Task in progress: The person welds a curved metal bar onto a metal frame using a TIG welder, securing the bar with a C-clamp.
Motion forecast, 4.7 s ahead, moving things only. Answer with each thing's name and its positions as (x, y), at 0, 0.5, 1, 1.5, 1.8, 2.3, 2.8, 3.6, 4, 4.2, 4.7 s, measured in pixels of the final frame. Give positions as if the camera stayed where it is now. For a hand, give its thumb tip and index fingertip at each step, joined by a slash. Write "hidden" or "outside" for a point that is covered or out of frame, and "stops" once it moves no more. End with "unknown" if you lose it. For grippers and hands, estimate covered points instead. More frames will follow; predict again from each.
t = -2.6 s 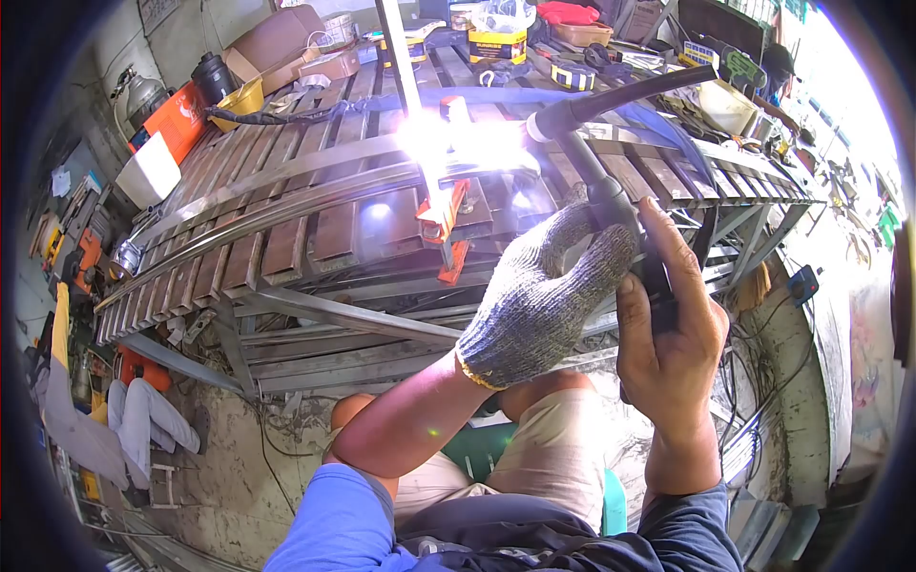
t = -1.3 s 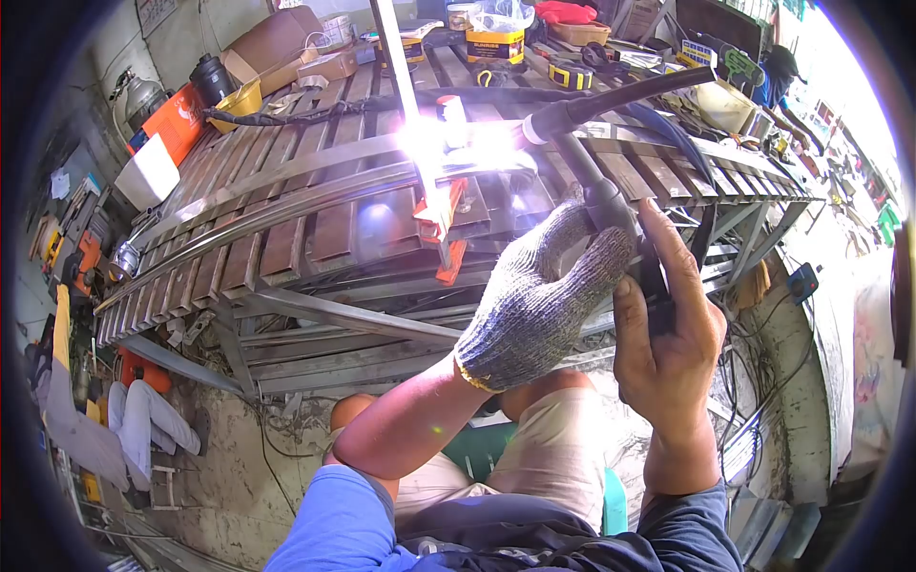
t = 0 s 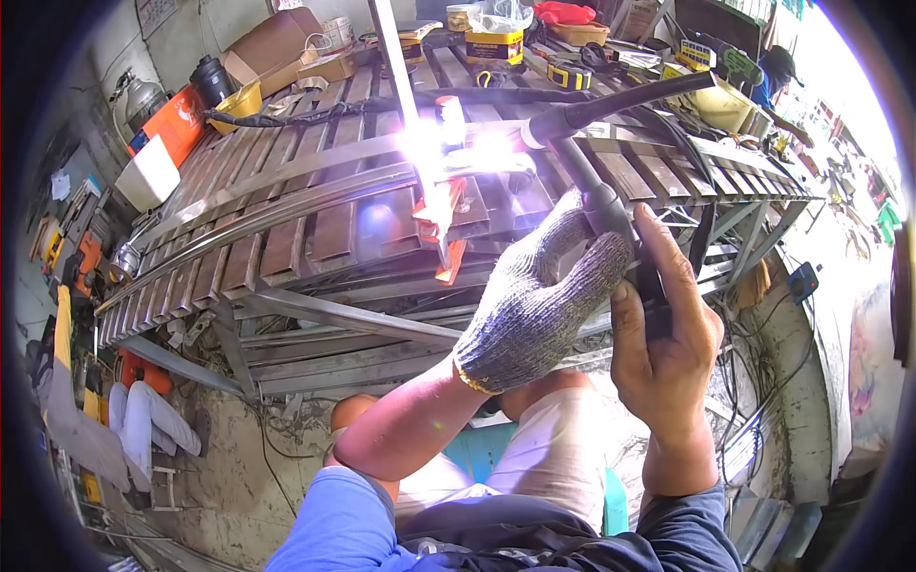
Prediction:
black TIG welding torch: (604, 204) (603, 208) (605, 213) (611, 241) (601, 237) (606, 234) (600, 232) stops
left hand: (620, 248)/(620, 214) (615, 272)/(619, 219) (613, 285)/(616, 230) (593, 284)/(595, 242) (591, 280)/(593, 242) (599, 274)/(596, 230) (602, 269)/(596, 229) (596, 264)/(593, 230) (596, 280)/(598, 239) (592, 260)/(593, 225) (596, 268)/(594, 230)
right hand: (628, 285)/(649, 216) (627, 288)/(649, 218) (630, 289)/(660, 219) (612, 310)/(668, 260) (603, 302)/(651, 256) (607, 303)/(658, 255) (606, 301)/(651, 248) (602, 301)/(637, 242) stops

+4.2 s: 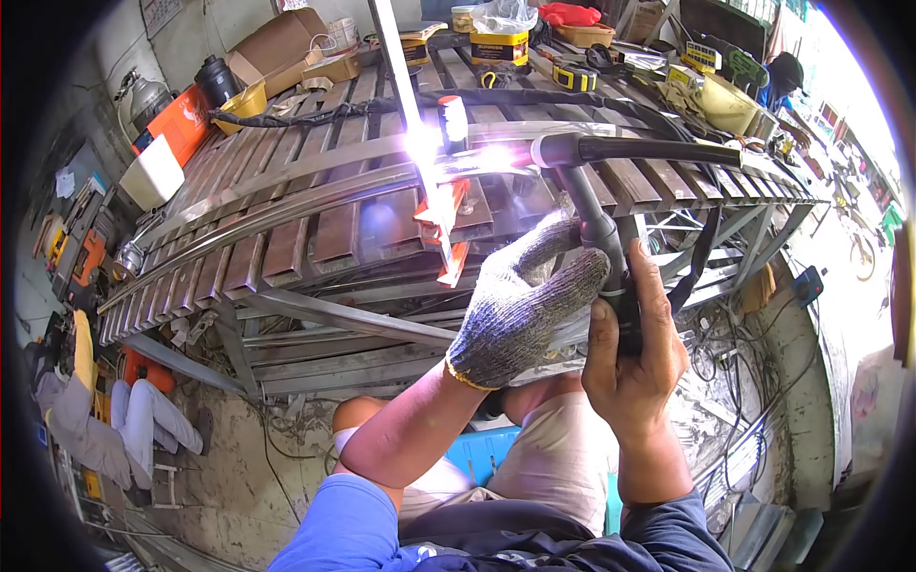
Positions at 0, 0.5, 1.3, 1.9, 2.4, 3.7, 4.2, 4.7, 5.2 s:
black TIG welding torch: (598, 232) (600, 233) (598, 238) (597, 240) (595, 241) (588, 251) (614, 266) (723, 251) hidden
left hand: (597, 263)/(598, 227) (600, 271)/(599, 233) (598, 271)/(597, 233) (598, 261)/(601, 228) (592, 272)/(596, 234) (590, 290)/(592, 246) (573, 306)/(575, 261) (486, 434)/(492, 383) outside
right hand: (606, 307)/(639, 250) (608, 306)/(643, 249) (607, 307)/(642, 252) (605, 310)/(644, 253) (604, 308)/(644, 256) (592, 311)/(638, 267) (604, 323)/(682, 288) (689, 316)/(763, 295) (857, 403)/(851, 379)

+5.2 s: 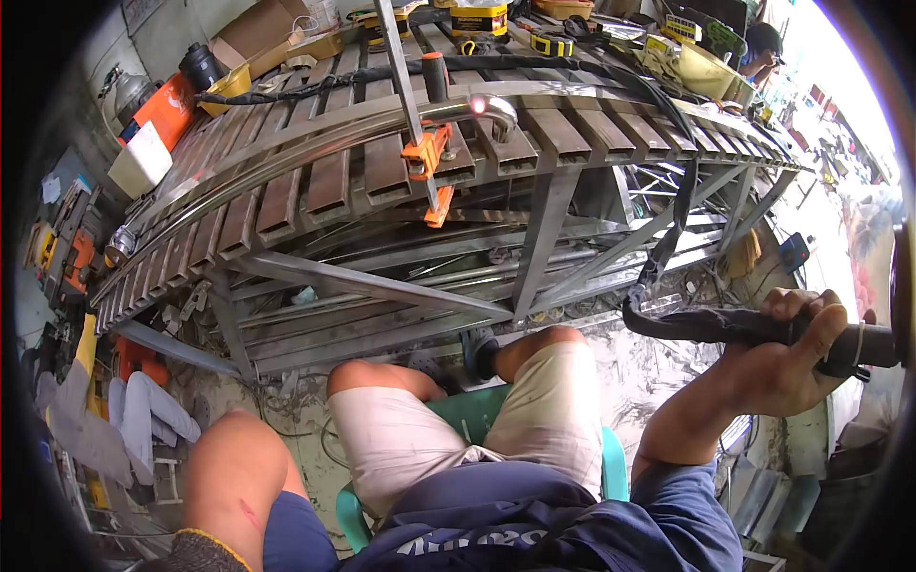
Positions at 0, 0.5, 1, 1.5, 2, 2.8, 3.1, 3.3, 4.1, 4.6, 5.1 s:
black TIG welding torch: (876, 345) (847, 310) (752, 201) (637, 153) (606, 144) (571, 104) (570, 101) (565, 100) (595, 97) (575, 80) (567, 82)
curved stainless steel tube: (315, 146) (315, 146) (335, 133) stops
left hand: (633, 496)/(685, 462) (556, 481)/(610, 448) (380, 129)/(354, 124) (364, 130)/(360, 108) (369, 134)/(359, 115) (340, 148)/(365, 125) stops
right hand: (844, 312)/(835, 296) (807, 299)/(802, 281) (708, 266)/(782, 238) (634, 240)/(702, 188) (624, 229)/(677, 160) (608, 175)/(625, 98) (610, 173)/(619, 97) (608, 170)/(610, 93) (632, 173)/(664, 86) (622, 138)/(627, 66) (616, 140)/(618, 68)

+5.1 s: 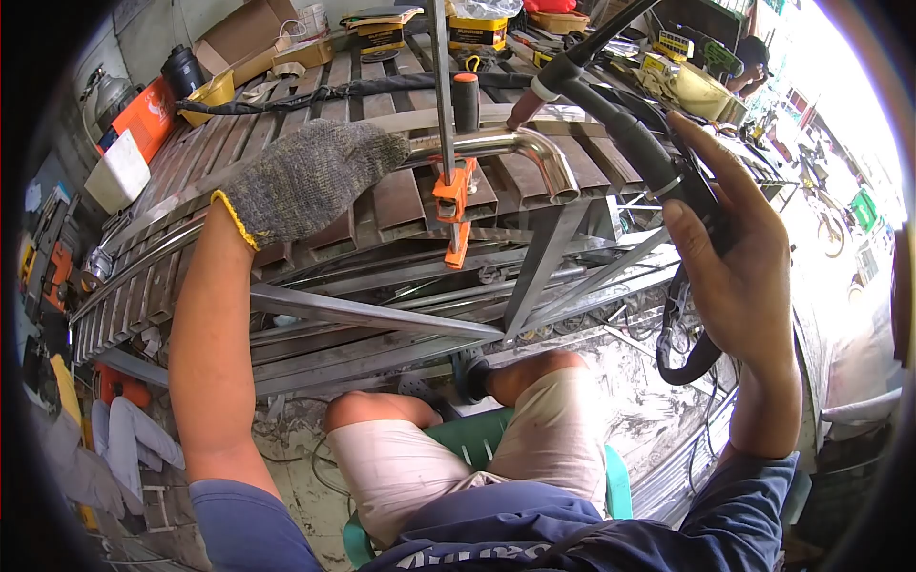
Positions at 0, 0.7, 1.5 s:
left hand: (354, 173)/(380, 149) (386, 168)/(393, 150) (362, 175)/(378, 152)
right hand: (675, 202)/(681, 125) (671, 221)/(679, 139) (671, 225)/(682, 143)

